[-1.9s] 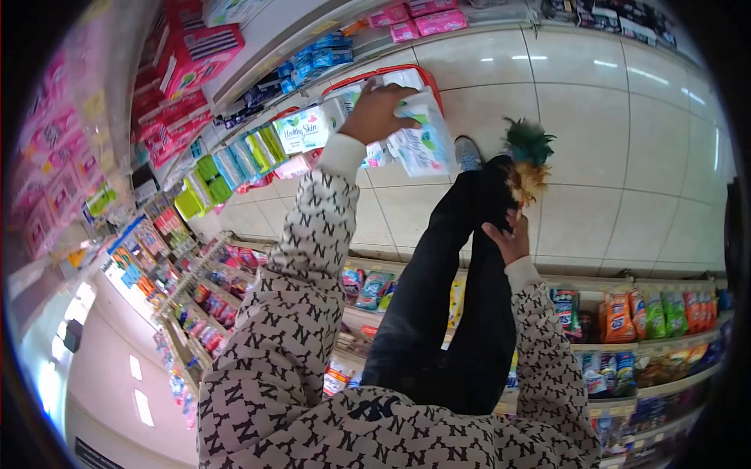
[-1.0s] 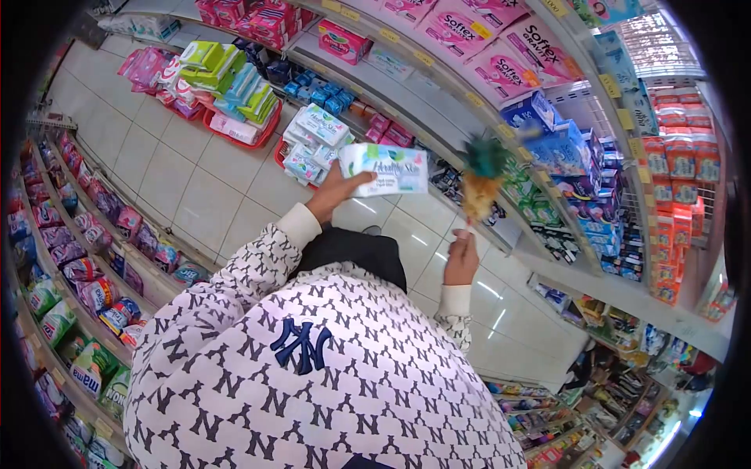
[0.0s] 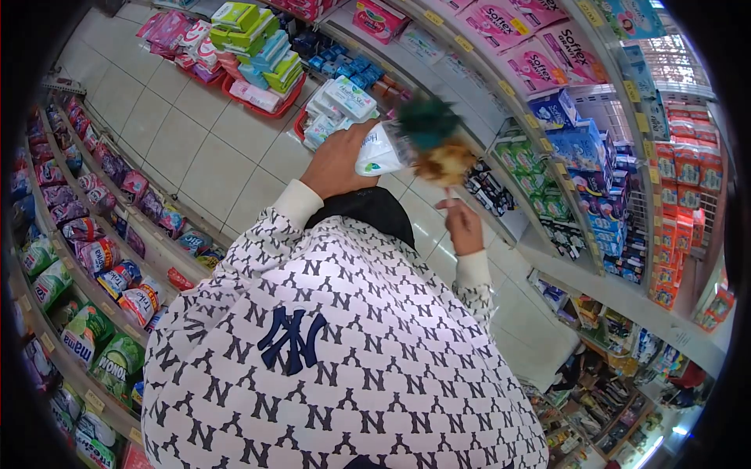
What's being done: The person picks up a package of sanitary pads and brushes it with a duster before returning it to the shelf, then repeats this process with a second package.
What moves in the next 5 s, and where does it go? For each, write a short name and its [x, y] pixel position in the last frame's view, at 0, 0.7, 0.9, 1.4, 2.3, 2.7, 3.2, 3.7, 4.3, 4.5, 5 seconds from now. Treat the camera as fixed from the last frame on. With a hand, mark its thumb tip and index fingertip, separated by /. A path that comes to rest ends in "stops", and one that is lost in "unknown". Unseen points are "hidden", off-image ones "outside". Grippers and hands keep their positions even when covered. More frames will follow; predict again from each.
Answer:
green and brown feather duster: [438, 148] [450, 148] [425, 137] [316, 107] [471, 111] [440, 106] [436, 85] [489, 86] [405, 139] [482, 121] [408, 140]
white Healthy Skin pad package: [385, 148] [373, 122] [356, 93] [362, 35] [375, 107] [382, 133] [409, 154] [408, 150] [375, 140] [388, 152] [388, 196]
left hand: [375, 171]/[374, 121] [365, 142]/[349, 100] [320, 94]/[336, 96] [283, 58]/[325, 50] [312, 107]/[349, 102] [319, 128]/[341, 115] [380, 179]/[407, 113] [392, 182]/[383, 116] [372, 156]/[374, 110] [364, 166]/[377, 134] [357, 191]/[378, 171]
right hand: [452, 201]/[439, 208] [450, 191]/[441, 195] [434, 193]/[432, 190] [418, 131]/[421, 112] [481, 181]/[460, 185] [452, 171]/[442, 177] [394, 181]/[437, 134] [435, 163]/[457, 136] [437, 193]/[433, 201] [481, 182]/[470, 184] [457, 183]/[456, 191]

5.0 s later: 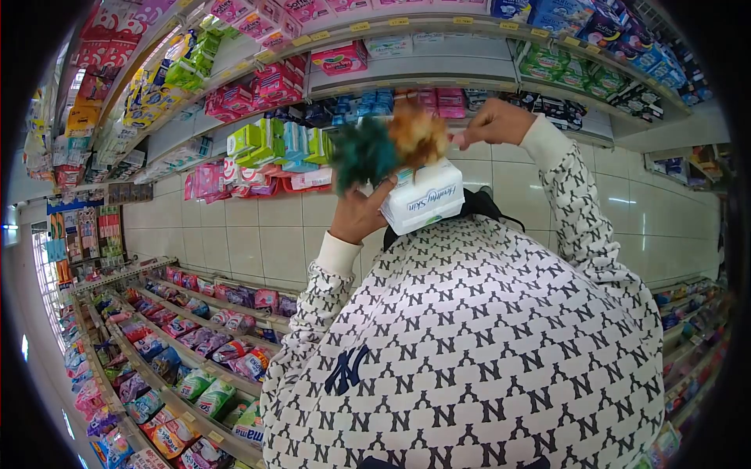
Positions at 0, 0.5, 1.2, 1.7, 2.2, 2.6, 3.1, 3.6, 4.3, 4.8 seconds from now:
green and brown feather duster: [397, 143] [445, 60] [474, 93] [462, 209] [472, 210] [475, 208] [475, 208] [473, 209] [472, 148] [494, 80]
white Healthy Skin pad package: [421, 195] [385, 144] [425, 140] [400, 79] [389, 57] [395, 50] [388, 53] [382, 56] stops
white Healthy Skin pad package: [381, 129] [381, 129] [381, 129] [381, 129] [381, 129] [381, 129] [381, 129] [381, 129] [403, 142] [445, 179]
left hand: [400, 207]/[398, 182] [349, 149]/[361, 133] [424, 139]/[426, 148] [392, 79]/[392, 87] [382, 53]/[383, 55] [378, 46]/[388, 45] [384, 44]/[385, 50] [378, 93]/[374, 93] [400, 154]/[397, 121] [430, 195]/[386, 139]
right hand: [459, 143]/[473, 148] [448, 129]/[449, 129] [447, 170]/[466, 135] [464, 247]/[478, 234] [474, 243]/[484, 235] [477, 239]/[486, 233] [477, 237]/[486, 232] [475, 235]/[485, 235] [461, 195]/[475, 186] [468, 175]/[489, 152]

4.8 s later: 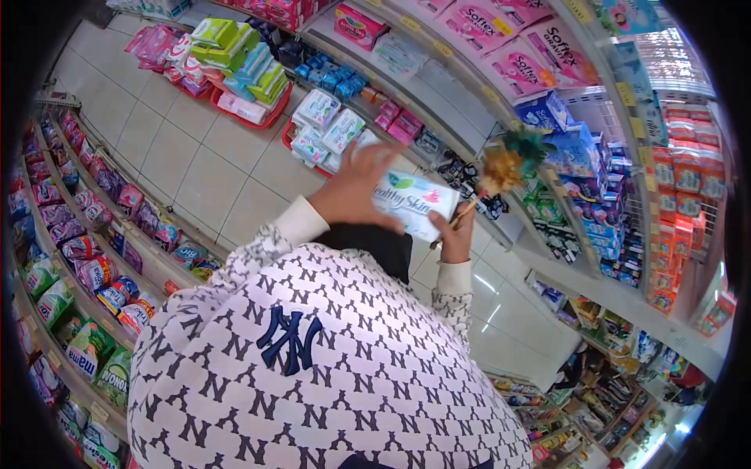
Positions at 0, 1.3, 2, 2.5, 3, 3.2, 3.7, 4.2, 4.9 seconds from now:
green and brown feather duster: [505, 168] [447, 148] [395, 139] [478, 152] [509, 150] [384, 172] [432, 142] [402, 133] [455, 128]
white Healthy Skin pad package: [411, 204] [380, 150] [375, 156] [429, 154] [404, 140] [393, 138] [399, 149] [376, 155] [380, 140]
left hand: [396, 210]/[401, 142] [364, 161]/[343, 121] [370, 180]/[366, 125] [408, 197]/[426, 126] [391, 169]/[375, 114] [375, 179]/[365, 122] [385, 184]/[387, 129] [349, 178]/[390, 153] [372, 153]/[352, 108]
right hand: [430, 214]/[456, 208] [456, 195]/[455, 192] [433, 181]/[428, 190] [462, 156]/[445, 139] [485, 184]/[466, 198] [427, 208]/[427, 214] [435, 183]/[428, 199] [435, 174]/[432, 179] [459, 185]/[452, 187]

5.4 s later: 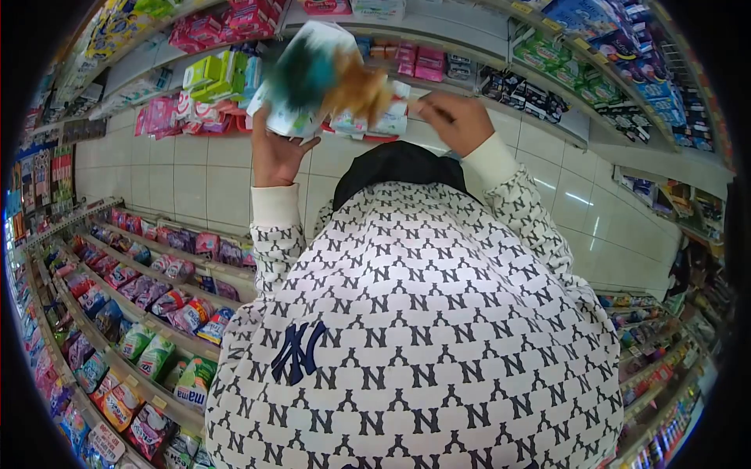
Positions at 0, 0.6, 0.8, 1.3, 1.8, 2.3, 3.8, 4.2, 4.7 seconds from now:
green and brown feather duster: [334, 84] [426, 65] [446, 70] [367, 99] [475, 48] [451, 62] [464, 58] [435, 5] outside
white Healthy Skin pad package: [303, 77] [349, 112] [365, 97] [327, 87] [391, 108] [393, 118] [408, 86] [385, 27] [379, 13]
left hand: [265, 104]/[289, 97] [289, 131]/[314, 112] [311, 118]/[337, 105] [308, 99]/[345, 91] [349, 122]/[345, 104] [335, 97]/[346, 96] [383, 80]/[368, 73] [344, 14]/[360, 17] outside
right hand: [421, 109]/[424, 106] [466, 95]/[462, 109] [475, 110]/[468, 128] [425, 120]/[439, 128] [460, 69]/[442, 86] [436, 107]/[440, 103] [446, 84]/[438, 78] [412, 36]/[415, 34] [400, 5]/[405, 6]

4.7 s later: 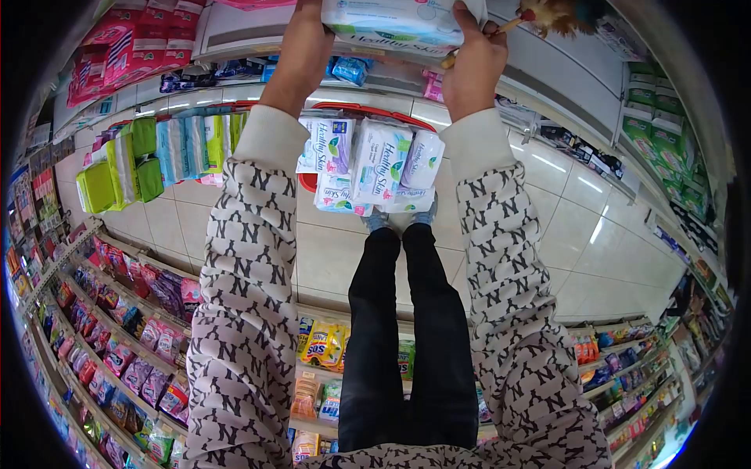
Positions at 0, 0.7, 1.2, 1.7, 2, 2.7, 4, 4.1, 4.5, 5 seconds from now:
green and brown feather duster: [554, 14] [553, 4] [567, 17] [529, 173] [481, 227] [444, 258] outside outside outside outside
white Healthy Skin pad package: [399, 14] [391, 29] [421, 14] [394, 13] outside outside stops
large white Healthy Skin pad package: [381, 162] [381, 162] [381, 162] [381, 162] [381, 162] [381, 162] [465, 440] [459, 429] [471, 401] [503, 468]
left hand: outside outside [406, 9]/outside [468, 6]/outside outside [395, 50]/[368, 12] outside outside outside outside
right hand: [461, 9]/[468, 12] [455, 10]/[474, 10] [499, 45]/[491, 50] [485, 216]/[475, 215] [461, 267]/[452, 273] [443, 293]/[439, 299] outside outside outside outside

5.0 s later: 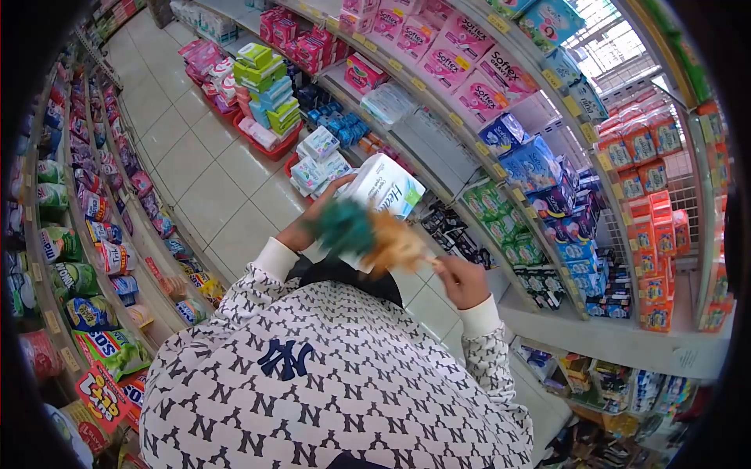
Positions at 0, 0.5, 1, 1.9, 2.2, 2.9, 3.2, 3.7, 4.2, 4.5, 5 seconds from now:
green and brown feather duster: [373, 237] [415, 209] [385, 259] [522, 240] [470, 214] [454, 200] [391, 251] [364, 291] [491, 230] [465, 208] [490, 206]
large white Healthy Skin pad package: [381, 197] [374, 230] [398, 205] [425, 240] [381, 226] [377, 216] [379, 197] [367, 209] [363, 235] [382, 216] [372, 180]
left hand: [351, 222]/[354, 174] [361, 229]/[365, 182] [357, 204]/[392, 209] [412, 242]/[417, 203] [385, 225]/[404, 217] [355, 198]/[388, 207] [367, 210]/[409, 213] [373, 226]/[412, 219] [357, 246]/[385, 208] [378, 256]/[415, 169] [360, 177]/[374, 167]
right hand: [442, 261]/[443, 255] [455, 258]/[456, 257] [435, 282]/[435, 280] [453, 265]/[457, 269] [447, 286]/[438, 292] [450, 262]/[440, 277] [419, 284]/[416, 294] [409, 292]/[419, 291] [484, 279]/[464, 295] [480, 266]/[469, 278] [460, 263]/[445, 273]

